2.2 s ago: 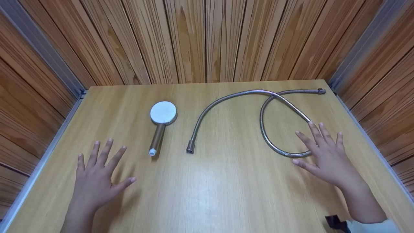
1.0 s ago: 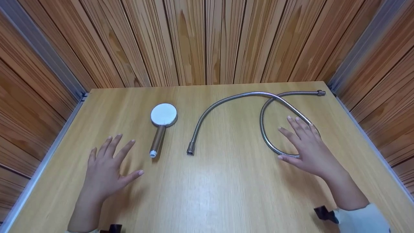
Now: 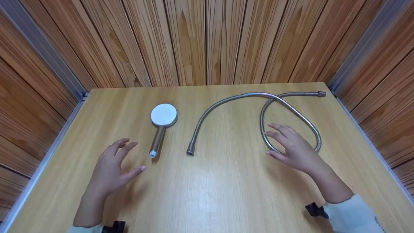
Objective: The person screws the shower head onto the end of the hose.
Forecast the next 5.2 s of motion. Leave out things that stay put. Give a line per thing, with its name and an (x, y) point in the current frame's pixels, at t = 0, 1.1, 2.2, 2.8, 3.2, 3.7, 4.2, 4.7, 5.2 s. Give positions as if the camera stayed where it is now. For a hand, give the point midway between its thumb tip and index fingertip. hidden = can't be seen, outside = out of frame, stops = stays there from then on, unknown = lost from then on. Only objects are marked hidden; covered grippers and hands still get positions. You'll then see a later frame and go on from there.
chrome shower head with white face: (162, 125) (162, 125) (162, 125) (162, 125) (162, 125) (162, 125) (162, 125) (162, 126) (154, 116)
left hand: (145, 155) (145, 150) (147, 143) (148, 142) (149, 141) (153, 139) (158, 138) (162, 139) (162, 133)
right hand: (269, 144) (257, 143) (246, 141) (234, 140) (226, 142) (217, 143) (208, 140) (202, 140) (199, 140)

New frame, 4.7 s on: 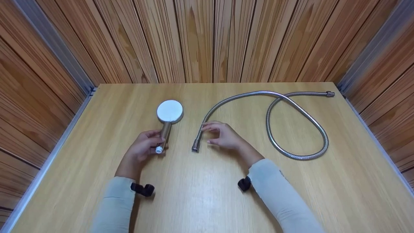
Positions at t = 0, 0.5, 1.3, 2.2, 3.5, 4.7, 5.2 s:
chrome shower head with white face: (168, 122) (161, 112) (157, 110) (152, 103) (141, 97) (137, 97) (137, 97)
left hand: (168, 135) (168, 129) (165, 127) (164, 122) (159, 111) stops
right hand: (207, 137) (204, 137) (203, 142) (200, 138) (192, 141) (187, 134) (189, 133)

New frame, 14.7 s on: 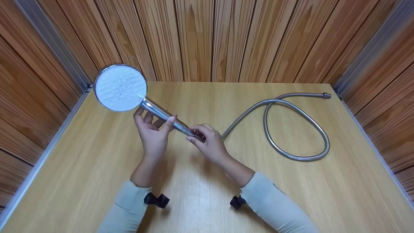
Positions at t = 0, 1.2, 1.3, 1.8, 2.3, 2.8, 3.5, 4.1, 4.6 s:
chrome shower head with white face: (138, 98) (138, 100) (138, 100) (137, 100) (137, 99) (140, 98) (139, 98) (142, 100) (147, 99)

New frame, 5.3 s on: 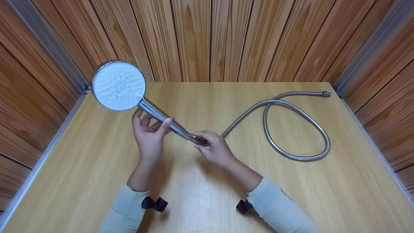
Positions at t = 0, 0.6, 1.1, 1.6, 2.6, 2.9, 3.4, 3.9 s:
chrome shower head with white face: (136, 98) (128, 99) (124, 100) (130, 104) (140, 111) (145, 118) (145, 123) (146, 126)
left hand: (161, 113) (154, 113) (147, 111) (151, 115) (156, 121) (159, 125) (162, 129) (160, 128)
right hand: (196, 141) (203, 143) (204, 142) (203, 146) (202, 150) (201, 151) (203, 150) (207, 146)

